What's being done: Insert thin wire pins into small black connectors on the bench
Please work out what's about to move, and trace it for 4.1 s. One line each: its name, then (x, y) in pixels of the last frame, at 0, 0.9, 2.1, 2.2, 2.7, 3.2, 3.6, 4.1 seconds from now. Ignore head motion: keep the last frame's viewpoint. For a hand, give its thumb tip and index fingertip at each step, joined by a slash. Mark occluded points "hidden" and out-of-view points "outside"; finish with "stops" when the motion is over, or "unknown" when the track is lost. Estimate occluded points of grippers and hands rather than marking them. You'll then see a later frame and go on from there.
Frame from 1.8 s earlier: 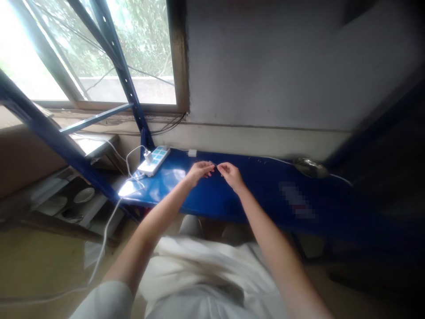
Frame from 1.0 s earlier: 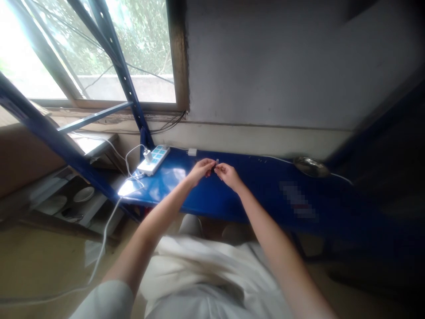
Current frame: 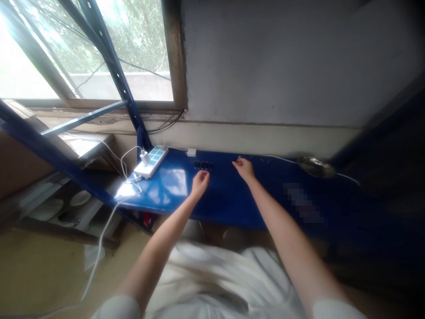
small black connector: (211, 165) (211, 165) (211, 165) (211, 165) (211, 166) (211, 166) (220, 161) (216, 165)
left hand: (209, 174)/(209, 174) (207, 178)/(208, 179) (206, 177)/(207, 179) (206, 177)/(207, 179) (206, 178)/(207, 179) (206, 177)/(207, 179) (205, 176)/(206, 177) (217, 168)/(213, 160)
right hand: (231, 162)/(234, 164) (236, 165)/(236, 164) (210, 170)/(211, 166) (210, 170)/(210, 166) (210, 170)/(210, 169) (211, 168)/(210, 166) (219, 164)/(219, 158) (223, 166)/(218, 158)

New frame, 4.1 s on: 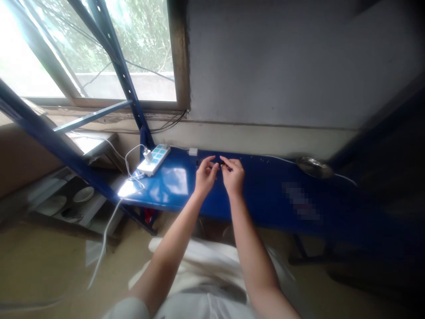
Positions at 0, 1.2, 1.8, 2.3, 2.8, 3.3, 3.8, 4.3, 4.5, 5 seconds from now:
small black connector: (218, 162) (224, 162) (218, 164) (219, 163) (224, 165) (236, 165) stops
left hand: (219, 165)/(215, 158) (217, 162)/(217, 167) (218, 161)/(218, 163) (218, 162)/(220, 161) (208, 164)/(211, 164) (204, 175)/(207, 177) stops
right hand: (224, 164)/(220, 157) (235, 159)/(233, 166) (220, 166)/(220, 171) (217, 167)/(217, 167) (220, 165)/(222, 166) (235, 166)/(236, 167) (235, 166)/(235, 166) (238, 168)/(238, 167) stops

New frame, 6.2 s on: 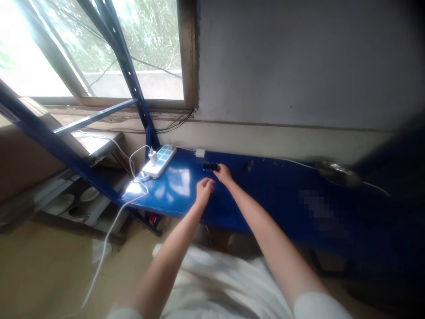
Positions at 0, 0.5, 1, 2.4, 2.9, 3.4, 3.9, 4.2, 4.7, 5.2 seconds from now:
small black connector: (216, 167) (216, 167) (226, 166) (249, 171) (242, 180) (247, 182) (252, 174) (250, 172) (245, 171) (246, 171)
left hand: (212, 181)/(215, 184) (212, 181)/(215, 184) (211, 181)/(214, 184) (235, 171)/(233, 171) (232, 170)/(234, 164) (238, 174)/(235, 164) (212, 176)/(213, 175) (211, 182)/(211, 180) stops
right hand: (215, 171)/(215, 167) (216, 170)/(215, 169) (224, 169)/(224, 163) (254, 165)/(246, 163) (234, 176)/(230, 173) (233, 179)/(232, 181) (240, 169)/(240, 171) (247, 172)/(247, 174) (244, 173)/(244, 174) (247, 175)/(247, 174)

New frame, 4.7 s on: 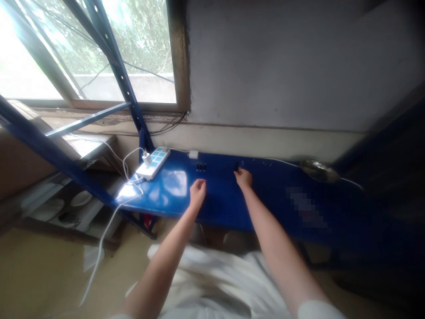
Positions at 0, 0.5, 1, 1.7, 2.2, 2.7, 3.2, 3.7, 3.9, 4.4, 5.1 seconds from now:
small black connector: (205, 167) (205, 167) (205, 167) (205, 167) (205, 167) (205, 167) (205, 167) (205, 168) (209, 164) (219, 173) (220, 178)
left hand: (204, 183)/(206, 182) (205, 183)/(206, 182) (204, 183)/(206, 183) (206, 184)/(208, 183) (210, 156)/(212, 153) (205, 164)/(208, 163) (202, 166)/(206, 166) (203, 166)/(207, 167) (208, 162)/(212, 162) (215, 171)/(213, 167) (216, 177)/(215, 173)
right hand: (236, 173)/(235, 173) (238, 175)/(238, 174) (239, 174)/(240, 174) (237, 176)/(236, 174) (227, 181)/(225, 179) (225, 183)/(223, 181) (224, 184)/(222, 182) (224, 184)/(222, 183) (224, 184)/(223, 182) (228, 169)/(227, 167) (227, 173)/(226, 173)

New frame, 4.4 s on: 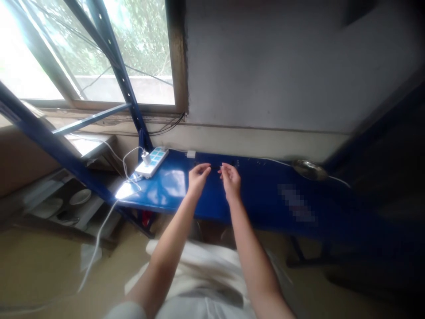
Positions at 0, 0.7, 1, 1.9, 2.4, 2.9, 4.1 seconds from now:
left hand: (210, 168)/(209, 165) (211, 173)/(211, 170) (209, 171)/(210, 176) (210, 169)/(210, 167) (210, 169)/(208, 171) (210, 171)/(210, 173) (204, 166)/(207, 168)
right hand: (223, 167)/(222, 165) (221, 169)/(220, 170) (221, 169)/(219, 171) (224, 168)/(222, 170) (225, 168)/(224, 168) (215, 172)/(214, 173) (214, 168)/(216, 169)

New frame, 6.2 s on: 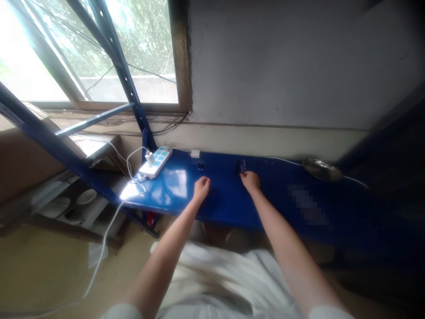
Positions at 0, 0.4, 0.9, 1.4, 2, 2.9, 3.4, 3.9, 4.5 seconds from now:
small black connector: (203, 167) (203, 167) (203, 167) (203, 167) (203, 167) (207, 162) (218, 164) (220, 166) (223, 161)
left hand: (209, 180)/(210, 183) (209, 180)/(210, 183) (209, 179)/(210, 183) (205, 171)/(206, 173) (205, 164)/(205, 160) (206, 159)/(207, 160) (214, 162)/(213, 162) (215, 163)/(213, 163) (220, 162)/(217, 161)
right hand: (241, 175)/(241, 176) (243, 178)/(242, 179) (229, 178)/(226, 176) (225, 181)/(222, 179) (225, 181)/(222, 179) (226, 181)/(223, 179) (226, 178)/(223, 177) (227, 159)/(224, 172) (231, 156)/(231, 169)

